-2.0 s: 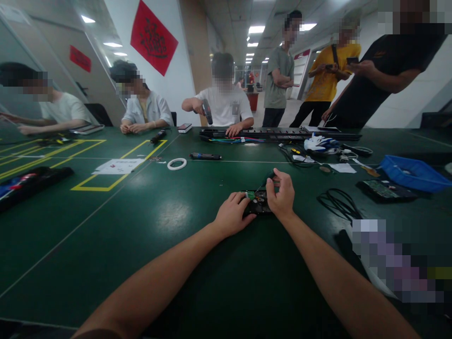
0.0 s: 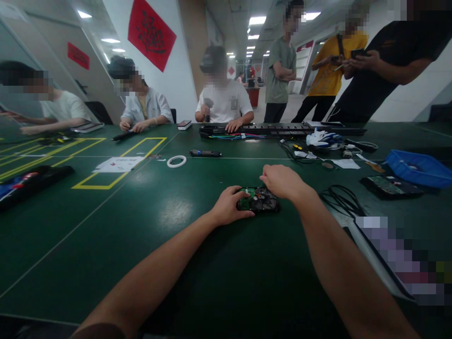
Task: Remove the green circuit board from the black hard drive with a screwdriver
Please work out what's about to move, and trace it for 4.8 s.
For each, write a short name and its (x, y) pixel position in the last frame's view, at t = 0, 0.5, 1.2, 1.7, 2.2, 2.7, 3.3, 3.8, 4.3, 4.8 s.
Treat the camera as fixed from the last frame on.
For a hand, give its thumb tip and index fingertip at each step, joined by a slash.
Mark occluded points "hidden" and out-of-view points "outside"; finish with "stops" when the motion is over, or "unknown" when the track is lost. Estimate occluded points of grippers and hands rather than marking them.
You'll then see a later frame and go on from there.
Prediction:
left hand: (252, 216)/(250, 195) (253, 219)/(251, 197) (247, 205)/(251, 196) stops
right hand: (262, 176)/(265, 177) (262, 181)/(261, 180) (259, 181)/(265, 181) (259, 178)/(261, 176) (262, 180)/(263, 176) (263, 182)/(265, 177) (262, 180)/(264, 175) (261, 181)/(263, 175) (258, 177)/(260, 175) (267, 162)/(256, 174)

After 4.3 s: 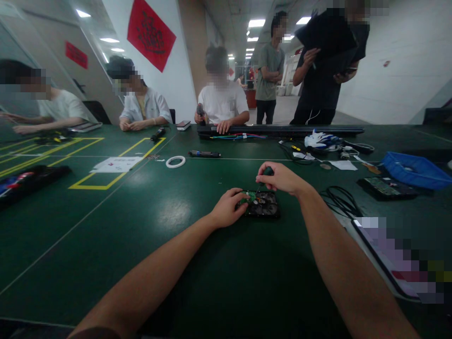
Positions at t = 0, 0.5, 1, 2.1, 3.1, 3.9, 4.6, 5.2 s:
green-handled screwdriver: (266, 173) (262, 175) (261, 177) (260, 180) stops
right hand: (257, 178)/(259, 176) (266, 163)/(255, 175) (262, 166)/(257, 174) (260, 169)/(254, 178) (265, 170)/(261, 176) stops

